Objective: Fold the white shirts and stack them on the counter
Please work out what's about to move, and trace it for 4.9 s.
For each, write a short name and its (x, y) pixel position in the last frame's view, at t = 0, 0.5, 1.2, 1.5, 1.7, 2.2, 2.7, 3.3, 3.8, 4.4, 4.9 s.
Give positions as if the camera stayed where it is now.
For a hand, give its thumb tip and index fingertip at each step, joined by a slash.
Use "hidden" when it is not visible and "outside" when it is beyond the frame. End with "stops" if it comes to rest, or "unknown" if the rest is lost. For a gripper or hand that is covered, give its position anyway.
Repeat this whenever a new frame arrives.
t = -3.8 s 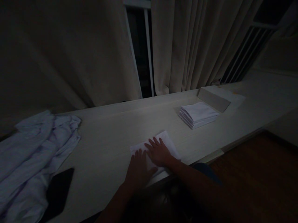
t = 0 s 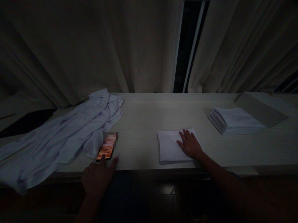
folded white shirt: (176, 146) (176, 146) (176, 146) (176, 146) (176, 146) (176, 146) (176, 154) (182, 168) (173, 158) (168, 141) (181, 144)
left hand: (116, 160)/(103, 157) (175, 148)/(170, 137) (179, 141)/(173, 132) (179, 143)/(174, 133) (180, 141)/(174, 132) (171, 164)/(168, 148) (157, 176)/(167, 161) (162, 151)/(162, 148) (160, 139)/(158, 146) (183, 161)/(181, 158) (171, 152)/(167, 145)

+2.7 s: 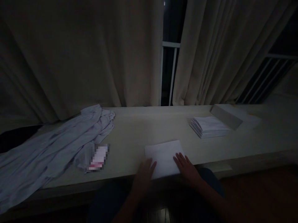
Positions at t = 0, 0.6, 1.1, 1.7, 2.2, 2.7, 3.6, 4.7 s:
folded white shirt: (165, 159) (168, 166) (161, 160) (156, 145) (167, 147) (164, 148) (162, 150) (158, 151)
left hand: (147, 178)/(155, 163) (150, 150)/(150, 150) (150, 145)/(148, 151) (168, 160)/(167, 159) (158, 153)/(155, 149) (154, 161)/(149, 152) (147, 164)/(151, 155) (160, 151)/(155, 140)
right hand: (179, 174)/(174, 158) (184, 147)/(186, 147) (178, 143)/(180, 146) (183, 154)/(183, 154) (185, 152)/(185, 147) (174, 160)/(177, 147) (183, 161)/(176, 151) (175, 159)/(178, 149)

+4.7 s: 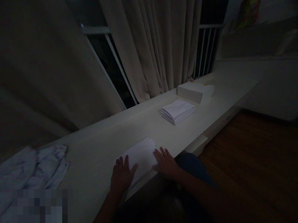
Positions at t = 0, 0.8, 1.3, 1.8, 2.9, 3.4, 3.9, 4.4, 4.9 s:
folded white shirt: (139, 161) (139, 161) (139, 161) (138, 164) (145, 189) (160, 149) (176, 100) (177, 107) (178, 104)
left hand: (136, 166)/(127, 156) (135, 168)/(127, 160) (125, 189)/(121, 178) (124, 192)/(119, 190) unknown
right hand: (154, 167)/(153, 153) (138, 162)/(139, 150) (141, 157)/(142, 147) (160, 157)/(162, 154) (171, 176)/(170, 179) (186, 137)/(182, 135) (188, 96)/(189, 95) (189, 102)/(190, 101) (190, 99)/(191, 99)

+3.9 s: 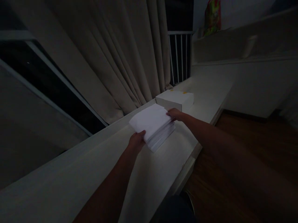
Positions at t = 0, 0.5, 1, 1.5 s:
folded white shirt: (151, 121) (154, 129) (153, 127) (151, 131)
left hand: (147, 131)/(144, 130) (149, 138)/(146, 139) (156, 148)/(149, 139) outside/(112, 221)
right hand: (165, 115)/(166, 114) (169, 121)/(169, 119) (169, 117)/(171, 117) (166, 134)/(169, 127)

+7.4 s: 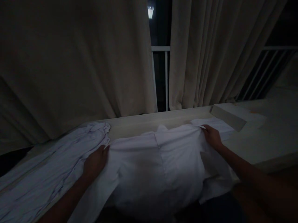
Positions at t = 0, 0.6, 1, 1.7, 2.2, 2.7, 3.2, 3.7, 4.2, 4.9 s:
white collared long-sleeve shirt: (157, 170) (159, 168) (159, 168) (159, 168) (158, 161) stops
left hand: (108, 148)/(106, 149) (155, 169)/(151, 159) (152, 179)/(148, 166) (145, 147)/(145, 144) (149, 138)/(145, 137) (146, 141)/(145, 138) (147, 139)/(147, 140) (145, 138)/(144, 139) (146, 138)/(146, 138) (146, 141)/(144, 136)
right hand: (203, 129)/(201, 126) (177, 157)/(174, 151) (170, 170)/(169, 160) (168, 142)/(166, 138) (163, 136)/(164, 133) (161, 136)/(164, 133) (162, 137)/(163, 138) (161, 139)/(161, 140) (161, 141)/(161, 136) (166, 136)/(166, 133)

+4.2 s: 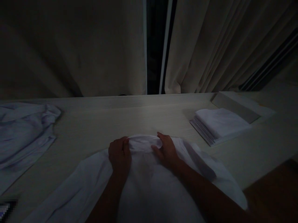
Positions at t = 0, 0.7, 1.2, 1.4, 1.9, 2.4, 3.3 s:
left hand: (128, 141)/(128, 139) (127, 144)/(124, 135) (128, 140)/(125, 142) (137, 142)/(134, 142) (142, 147)/(137, 138) (137, 159)/(131, 150) (123, 216)/(109, 193)
right hand: (155, 146)/(156, 136) (165, 137)/(163, 131) (159, 142)/(156, 139) (157, 147)/(153, 146) (148, 158)/(149, 153) (147, 159)/(148, 154) (201, 173)/(195, 159)

